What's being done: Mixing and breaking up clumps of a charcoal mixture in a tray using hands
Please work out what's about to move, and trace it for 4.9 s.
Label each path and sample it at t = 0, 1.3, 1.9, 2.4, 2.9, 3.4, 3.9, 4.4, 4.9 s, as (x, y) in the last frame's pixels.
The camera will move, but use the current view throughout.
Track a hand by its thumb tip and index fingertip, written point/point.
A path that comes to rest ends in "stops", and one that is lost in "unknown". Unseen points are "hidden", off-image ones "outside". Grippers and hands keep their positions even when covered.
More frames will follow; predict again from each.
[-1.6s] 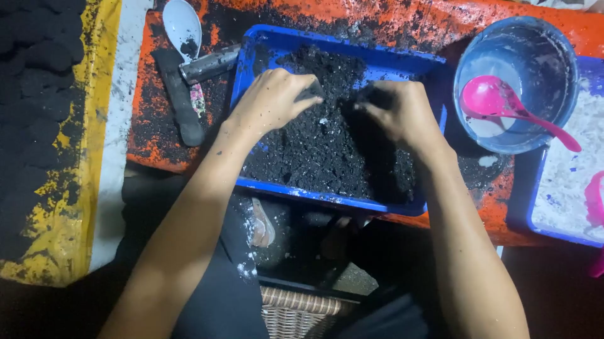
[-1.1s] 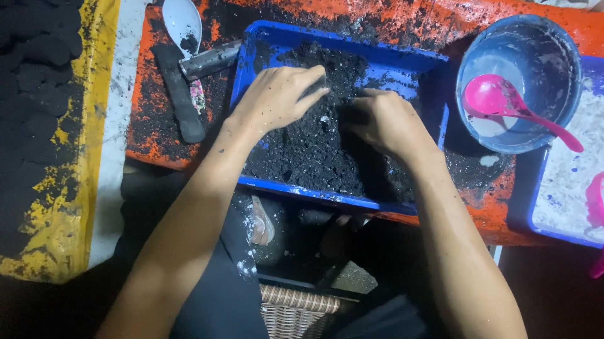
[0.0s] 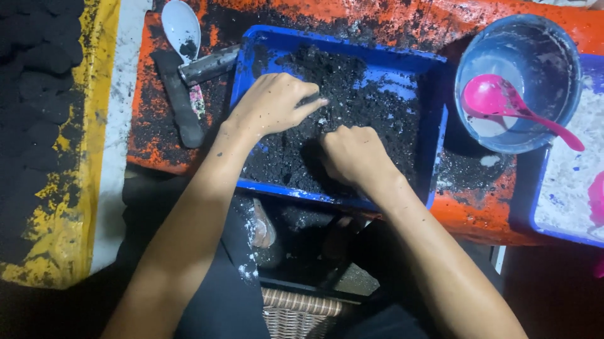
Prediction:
left hand: (317, 102)/(306, 109) (316, 108)/(314, 102) (318, 107)/(317, 78) (333, 161)/(310, 88) (305, 131)/(312, 86) (325, 112)/(318, 119) (337, 112)/(331, 88) (335, 156)/(327, 90) (327, 129)/(334, 84)
right hand: (333, 158)/(338, 154) (324, 140)/(320, 138) (351, 114)/(364, 118) (324, 167)/(338, 90) (337, 139)/(341, 93) (346, 117)/(353, 126) (346, 130)/(347, 79) (377, 126)/(375, 96) (338, 138)/(340, 88)

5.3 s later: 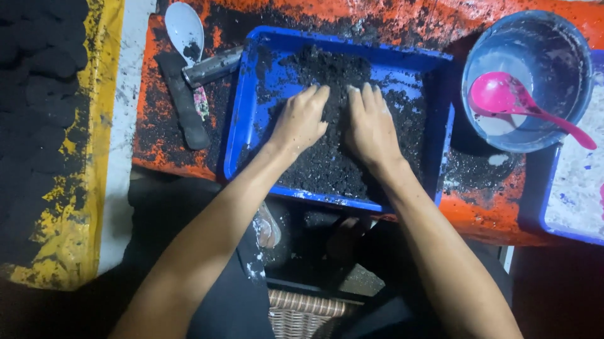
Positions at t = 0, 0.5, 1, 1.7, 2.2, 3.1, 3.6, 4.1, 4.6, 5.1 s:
left hand: (322, 121)/(327, 88) (330, 99)/(323, 120) (326, 114)/(324, 90) (339, 91)/(315, 122) (319, 110)/(316, 101) (333, 93)/(322, 47) (326, 85)/(321, 84) (324, 82)/(325, 96) (322, 66)/(305, 64) (360, 96)/(337, 67)
right hand: (357, 118)/(351, 87) (351, 117)/(353, 110) (365, 117)/(365, 83) (349, 118)/(360, 126) (363, 109)/(361, 90) (342, 170)/(359, 71) (324, 142)/(331, 86) (324, 126)/(331, 116) (346, 109)/(349, 78) (346, 119)/(351, 83)

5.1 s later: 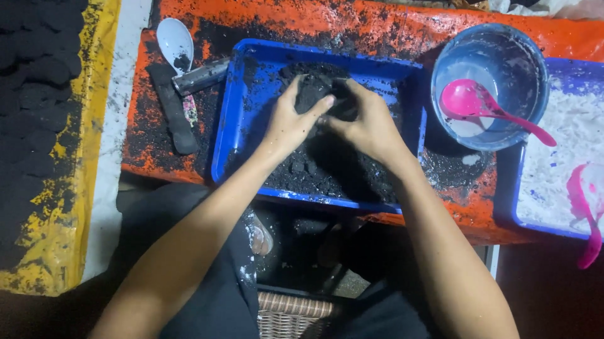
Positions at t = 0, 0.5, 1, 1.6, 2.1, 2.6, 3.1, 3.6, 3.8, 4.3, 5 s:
left hand: (335, 100)/(315, 75) (335, 92)/(330, 100) (339, 92)/(318, 115) (331, 92)/(324, 108) (341, 97)/(327, 119) (305, 130)/(278, 91) (327, 101)/(307, 82) (310, 88)/(307, 92) (308, 91)/(308, 102) (311, 88)/(284, 55) (333, 123)/(312, 83)
right hand: (324, 120)/(326, 87) (343, 111)/(343, 91) (352, 105)/(352, 80) (347, 89)/(347, 68) (348, 110)/(349, 79) (323, 172)/(350, 85) (321, 142)/(327, 77) (318, 137)/(317, 92) (316, 120)/(321, 115) (347, 122)/(350, 67) (317, 161)/(318, 75)

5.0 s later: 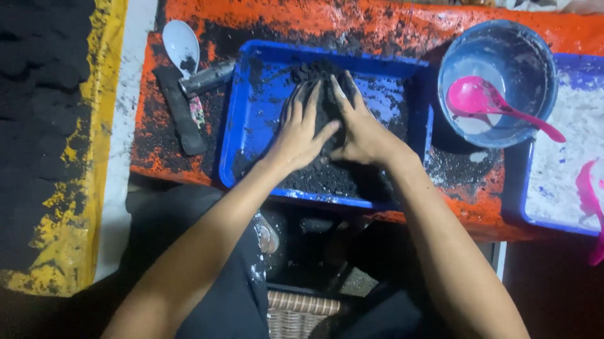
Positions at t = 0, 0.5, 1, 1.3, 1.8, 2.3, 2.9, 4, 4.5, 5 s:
black charcoal mixture: (328, 134) (324, 131) (323, 128) (330, 132) (330, 133) (324, 131) (317, 130) (320, 124) (324, 124) (326, 124)
left hand: (341, 120)/(320, 79) (325, 100)/(310, 82) (324, 86)/(324, 102) (328, 137)/(319, 77) (269, 187)/(291, 114) (329, 185)/(303, 107) (301, 142)/(296, 98) (273, 183)/(266, 157) (250, 173)/(253, 171) (267, 170)/(257, 161)
right hand: (325, 159)/(326, 71) (324, 115)/(331, 86) (335, 109)/(332, 92) (358, 147)/(352, 95) (416, 199)/(382, 140) (348, 185)/(336, 109) (334, 144)/(334, 92) (323, 185)/(315, 158) (326, 183)/(315, 152) (326, 180)/(314, 149)

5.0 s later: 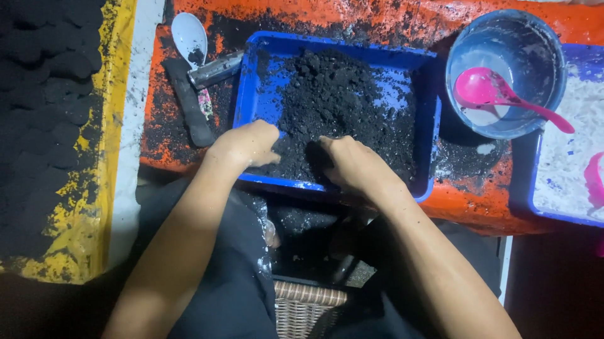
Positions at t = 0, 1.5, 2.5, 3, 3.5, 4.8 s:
left hand: (276, 161)/(266, 153) (338, 81)/(335, 105) (327, 69)/(332, 83) (322, 62)/(352, 71) (325, 94)/(335, 62) (273, 152)/(269, 120)
right hand: (334, 172)/(323, 142) (332, 98)/(331, 89) (335, 86)/(338, 73) (339, 91)/(331, 80) (361, 72)/(361, 85) (322, 151)/(312, 123)

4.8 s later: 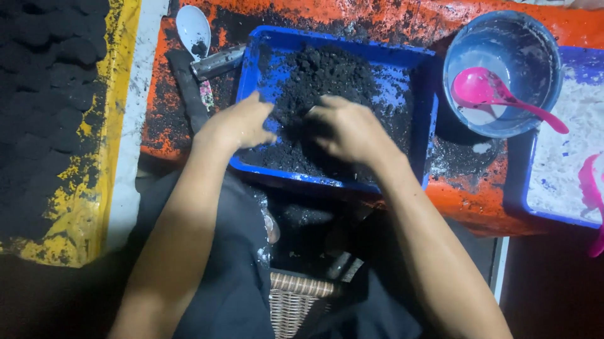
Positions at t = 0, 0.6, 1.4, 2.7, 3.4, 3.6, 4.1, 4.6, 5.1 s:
left hand: (272, 141)/(269, 110) (258, 148)/(260, 143) (265, 161)/(273, 132) (315, 95)/(316, 65) (334, 88)/(335, 61) (332, 89)/(335, 66) (329, 83)/(329, 59) (319, 86)/(326, 68) (266, 126)/(263, 118)
right hand: (320, 141)/(312, 114) (287, 164)/(276, 160) (321, 149)/(316, 139) (354, 124)/(352, 128) (359, 94)/(359, 95) (358, 94)/(353, 86) (349, 95)/(350, 98) (326, 130)/(330, 123) (339, 122)/(336, 71)

